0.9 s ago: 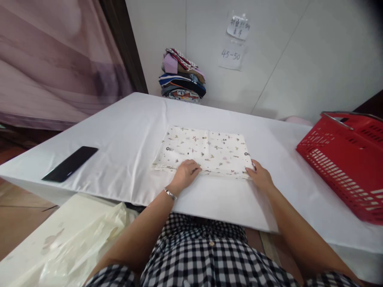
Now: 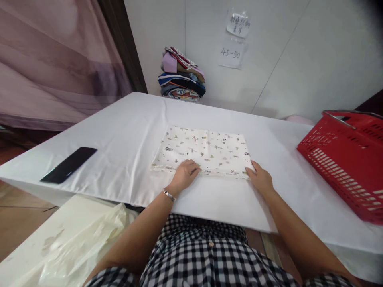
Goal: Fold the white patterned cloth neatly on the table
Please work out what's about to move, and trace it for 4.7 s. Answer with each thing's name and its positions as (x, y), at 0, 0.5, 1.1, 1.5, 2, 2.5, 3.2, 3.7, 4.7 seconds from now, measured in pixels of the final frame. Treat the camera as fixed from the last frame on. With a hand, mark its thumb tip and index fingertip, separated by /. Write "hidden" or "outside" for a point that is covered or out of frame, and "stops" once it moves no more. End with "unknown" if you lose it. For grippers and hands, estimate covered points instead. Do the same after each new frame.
left hand: (200, 169)/(201, 172) (200, 169)/(200, 172) (200, 169)/(201, 172) (200, 170)/(200, 173) (200, 170)/(200, 173) (200, 170)/(199, 174) (199, 171)/(200, 174) (192, 176)/(195, 175) (175, 127)/(170, 129)
right hand: (248, 168)/(251, 162) (247, 168)/(250, 164) (247, 169)/(251, 160) (243, 155)/(248, 149) (242, 153)/(251, 146) (242, 144)/(245, 139) (247, 164)/(255, 156) (250, 171)/(255, 163) (241, 135)/(245, 131)

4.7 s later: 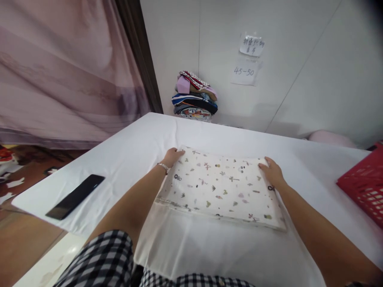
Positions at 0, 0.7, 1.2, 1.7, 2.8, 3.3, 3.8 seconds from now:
white patterned cloth: (220, 185) (222, 172) (223, 173) (220, 178) (224, 178) stops
left hand: (185, 152)/(181, 153) (188, 156)/(183, 149) (177, 178)/(175, 172) (166, 186)/(169, 187) (168, 190)/(169, 189) (169, 189)/(171, 189) (168, 191)/(169, 193)
right hand: (260, 163)/(264, 157) (262, 163)/(262, 158) (271, 194)/(269, 186) (259, 207)/(251, 201) (178, 190)/(177, 190) (177, 190)/(177, 187) (179, 190)/(177, 191)

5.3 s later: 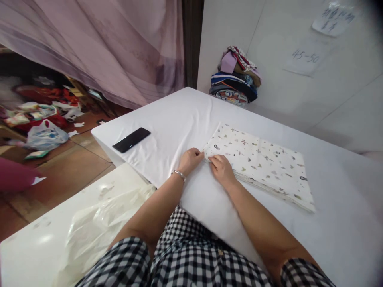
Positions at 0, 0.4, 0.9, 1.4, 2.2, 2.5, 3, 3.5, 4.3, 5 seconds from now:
left hand: (202, 153)/(200, 158) (202, 154)/(200, 158) (202, 152)/(200, 156) (202, 153)/(203, 148) (207, 159)/(211, 158) (208, 161)/(212, 158) (206, 162)/(212, 160) (206, 156)/(211, 159) (202, 166)/(212, 164) (203, 168)/(211, 165)
right hand: (211, 163)/(207, 159) (236, 175)/(231, 170) (245, 178)/(240, 174) (271, 190)/(265, 184) (301, 201)/(293, 193) (300, 204)/(292, 193) (298, 205)/(291, 194) (299, 203)/(292, 193) (257, 181)/(249, 175) (218, 131)/(222, 124)

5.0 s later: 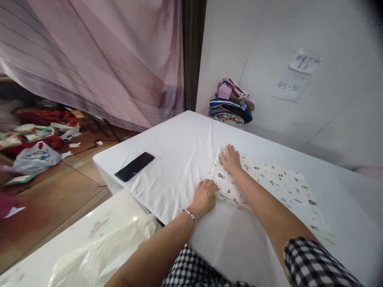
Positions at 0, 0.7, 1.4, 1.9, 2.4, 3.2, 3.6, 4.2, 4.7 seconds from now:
left hand: (211, 195)/(219, 191) (212, 192)/(218, 193) (209, 192)/(216, 189) (210, 187)/(214, 181) (209, 182)/(208, 174) (211, 179)/(209, 172) stops
right hand: (222, 154)/(225, 147) (218, 155)/(221, 151) (222, 194)/(219, 186) (217, 191)/(214, 183) (219, 192)/(216, 186) (231, 206)/(228, 193) (246, 212)/(243, 199) (268, 223)/(262, 208) (282, 222)/(277, 211)

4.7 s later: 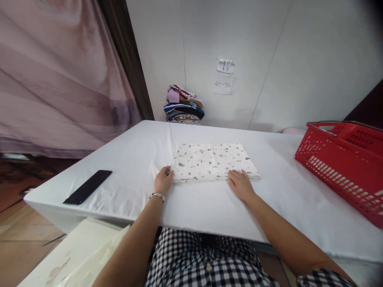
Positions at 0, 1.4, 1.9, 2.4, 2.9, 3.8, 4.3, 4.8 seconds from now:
left hand: (172, 171)/(171, 167) (172, 171)/(172, 168) (172, 171)/(172, 168) (172, 172)/(172, 169) (171, 172)/(170, 166) (180, 155)/(172, 155) (182, 144)/(176, 146) unknown
right hand: (230, 180)/(226, 174) (247, 173)/(244, 172) (249, 172)/(248, 170) (250, 172)/(249, 170) (253, 172)/(256, 166) (242, 154)/(246, 151) (238, 147)/(242, 144) (238, 143)/(243, 143)

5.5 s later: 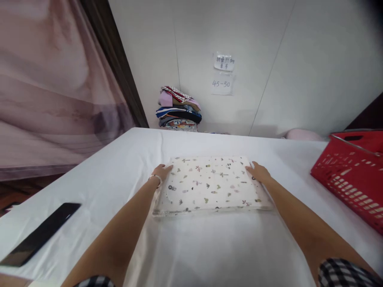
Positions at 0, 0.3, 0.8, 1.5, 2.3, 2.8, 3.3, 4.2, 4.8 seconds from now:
white patterned cloth: (211, 183) (211, 181) (212, 190) (213, 190) (234, 184) (234, 185) (239, 183) (223, 186) (221, 181)
left hand: (173, 166)/(166, 166) (168, 182)/(163, 181) (164, 203)/(158, 197) (164, 201)/(161, 205) (257, 196)/(254, 192) (234, 211)/(231, 199) (241, 221)/(242, 207) (189, 182)/(193, 178) (202, 207)/(213, 201)
right hand: (247, 167)/(252, 162) (256, 187)/(260, 178) (263, 202)/(265, 193) (212, 200)/(210, 188) (256, 184)/(242, 185) (250, 186)/(244, 179) (262, 189)/(261, 180) (241, 216)/(236, 210) (254, 184)/(253, 189)

